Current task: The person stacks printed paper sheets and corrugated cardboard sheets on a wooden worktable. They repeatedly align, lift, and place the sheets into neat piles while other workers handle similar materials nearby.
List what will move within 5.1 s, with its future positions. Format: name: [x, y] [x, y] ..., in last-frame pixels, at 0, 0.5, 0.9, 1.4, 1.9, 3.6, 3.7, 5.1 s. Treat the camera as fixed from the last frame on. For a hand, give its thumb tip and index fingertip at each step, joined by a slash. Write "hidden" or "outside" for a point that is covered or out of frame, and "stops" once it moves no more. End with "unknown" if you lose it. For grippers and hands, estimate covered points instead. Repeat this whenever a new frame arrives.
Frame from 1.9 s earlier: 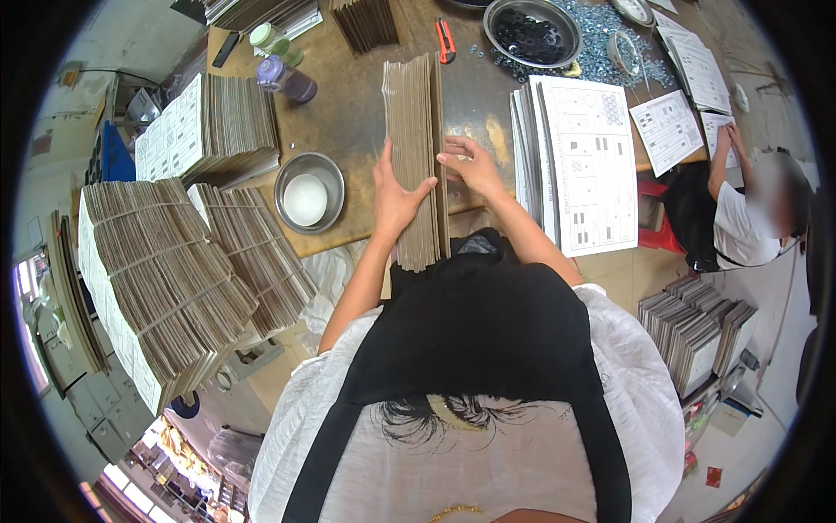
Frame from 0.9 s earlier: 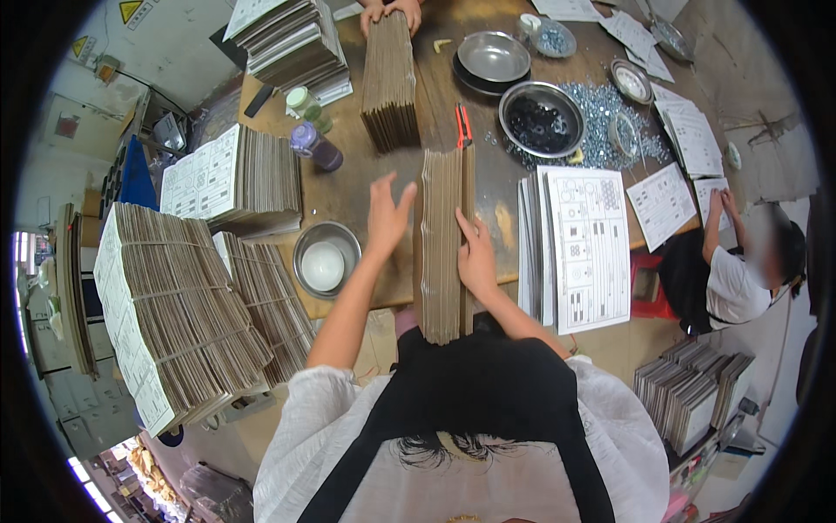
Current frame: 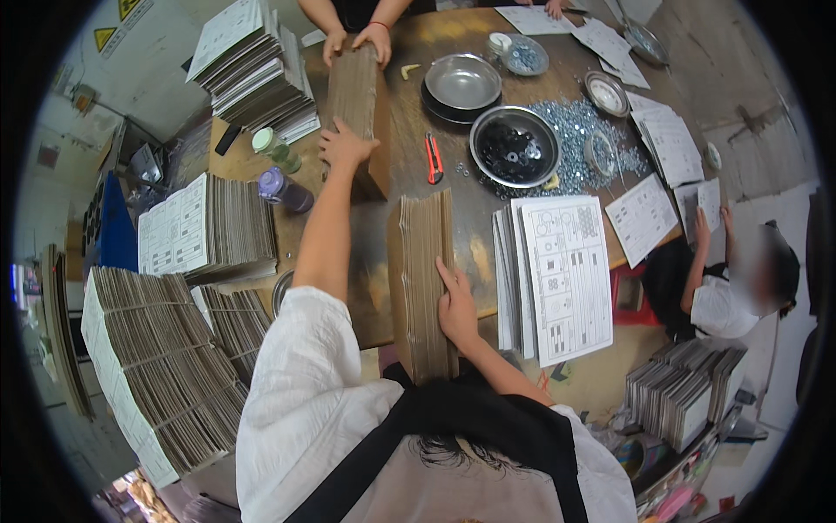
stack of printed cardboard sheets: [423, 282] [422, 288] [426, 277] [497, 278] [460, 267] [341, 122] [306, 141] [402, 264]
stack of printed cardboard sheets: [357, 118] [350, 148] [341, 153] [370, 257] [356, 253] [405, 290] [404, 293] [431, 320]
left hand: [376, 145]/[330, 119] [379, 171]/[336, 139] [382, 180]/[338, 145] [438, 292]/[388, 255] [414, 300]/[362, 255] [422, 318]/[404, 256] [424, 320]/[408, 257] [397, 385]/[396, 389]
right hand: [449, 294]/[441, 260] [421, 305]/[452, 251] [430, 298]/[464, 242] [488, 280]/[511, 226] [451, 291]/[482, 234] [446, 135]/[354, 79] [431, 146]/[337, 112] [430, 257]/[420, 228]

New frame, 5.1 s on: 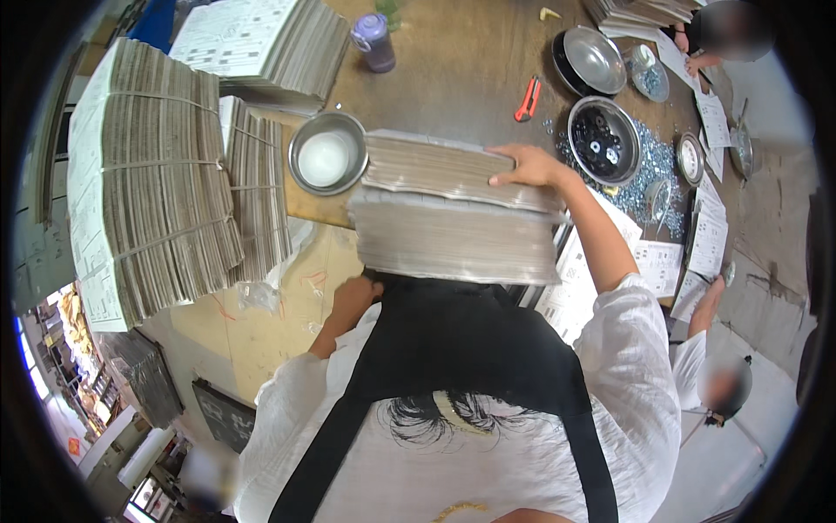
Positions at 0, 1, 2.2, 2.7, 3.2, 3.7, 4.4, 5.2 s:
stack of printed cardboard sheets: [457, 174] [475, 144] [450, 167] [455, 166] stops
stack of printed cardboard sheets: [455, 241] [424, 171] [383, 164] [386, 163] [389, 159] stops
left hand: [384, 285]/[379, 288] [403, 132]/[377, 112] [444, 219]/[466, 198] [447, 219]/[467, 199] [445, 214]/[466, 197] [444, 214]/[465, 192] stops
right hand: [492, 184]/[490, 152] [486, 149]/[490, 145] [472, 175]/[476, 165] [472, 170]/[487, 157] [483, 174]/[496, 157] [469, 175]/[484, 155] stops

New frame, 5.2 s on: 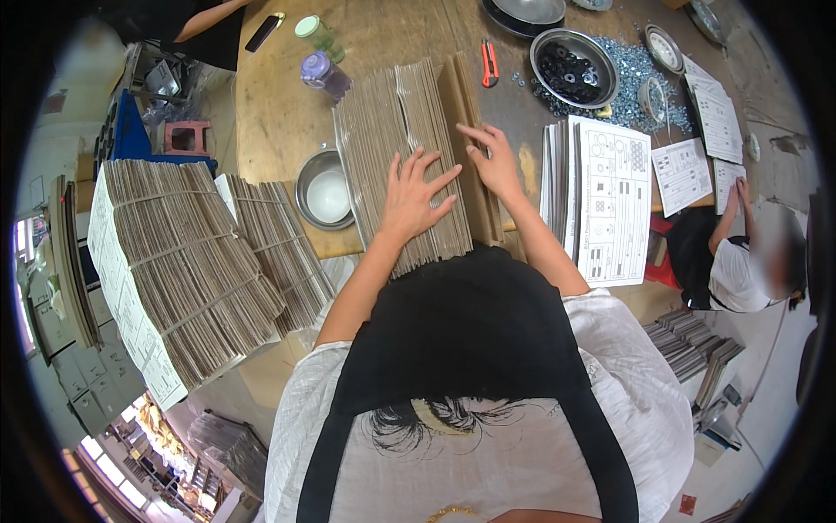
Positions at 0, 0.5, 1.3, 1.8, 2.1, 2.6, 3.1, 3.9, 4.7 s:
left hand: [453, 198]/[459, 167] [452, 199]/[456, 162] [452, 198]/[443, 159] [449, 196]/[442, 160] [446, 194]/[439, 159] [445, 192]/[439, 157] [443, 190]/[438, 161] [440, 186]/[441, 160] [437, 185]/[443, 162]
right hand: [461, 151]/[465, 125] [456, 150]/[459, 126] [462, 141]/[461, 119] [451, 143]/[455, 120] [445, 145]/[447, 121] [449, 145]/[451, 121] [441, 145]/[449, 123] stops

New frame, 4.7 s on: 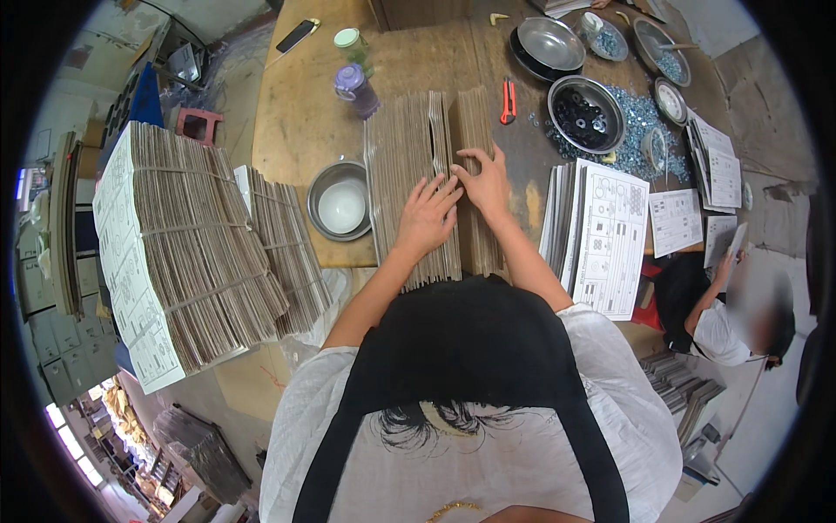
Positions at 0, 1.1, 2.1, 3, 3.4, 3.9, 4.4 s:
left hand: [451, 209]/[459, 188] [450, 208]/[454, 183] [447, 208]/[450, 186] [451, 211]/[453, 187] [443, 216]/[443, 194] unknown
right hand: [455, 168]/[464, 154] [456, 167]/[460, 153] [452, 170]/[456, 155] [451, 168]/[454, 148] [448, 168]/[448, 156] [437, 171]/[448, 156] [439, 171]/[448, 157]

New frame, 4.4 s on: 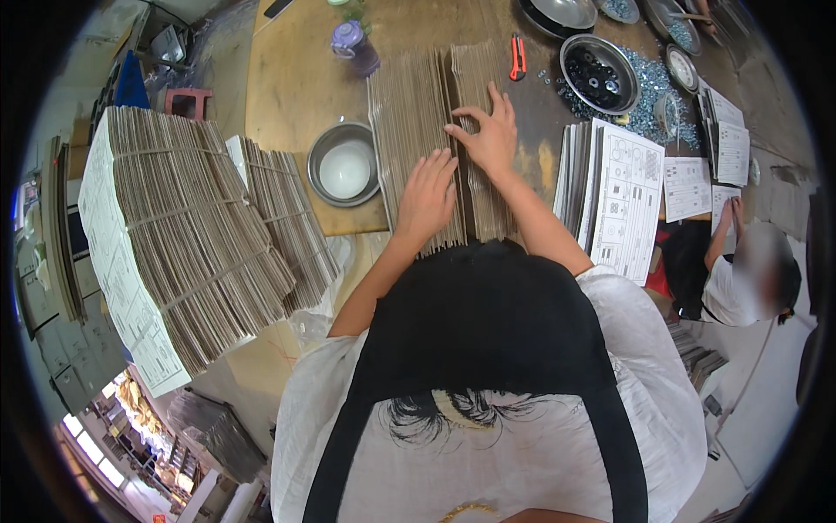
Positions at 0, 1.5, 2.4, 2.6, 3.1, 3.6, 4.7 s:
stack of printed cardboard sheets: [483, 137] [483, 139] [483, 133] [486, 135] [670, 147] [640, 213] [634, 210]
left hand: [451, 186]/[453, 158] [450, 183]/[457, 157] [448, 185]/[453, 160] [452, 181]/[459, 159] [453, 185]/[460, 163] [459, 186]/[468, 165] [449, 202]/[460, 176]
right hand: [450, 128]/[458, 113] [449, 133]/[458, 111] [458, 133]/[501, 78] [466, 133]/[509, 75] [674, 160]/[744, 115] [606, 218]/[610, 183] [466, 134]/[475, 119]

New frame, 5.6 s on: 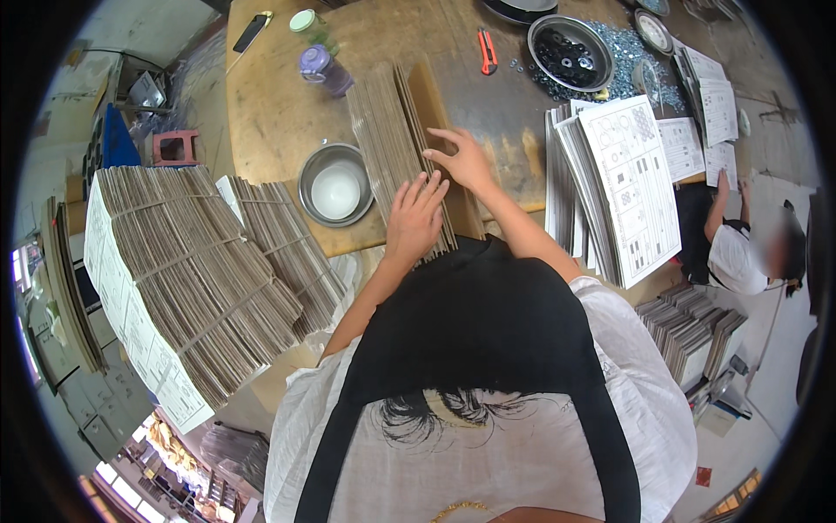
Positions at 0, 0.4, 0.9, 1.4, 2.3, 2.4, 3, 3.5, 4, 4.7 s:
left hand: [436, 209]/[445, 181] [439, 209]/[437, 176] [440, 210]/[437, 180] [440, 210]/[437, 183] [439, 209]/[435, 181] [439, 209]/[434, 182] [438, 207]/[434, 181] [438, 206]/[437, 180] [424, 203]/[422, 177] [424, 201]/[383, 169]

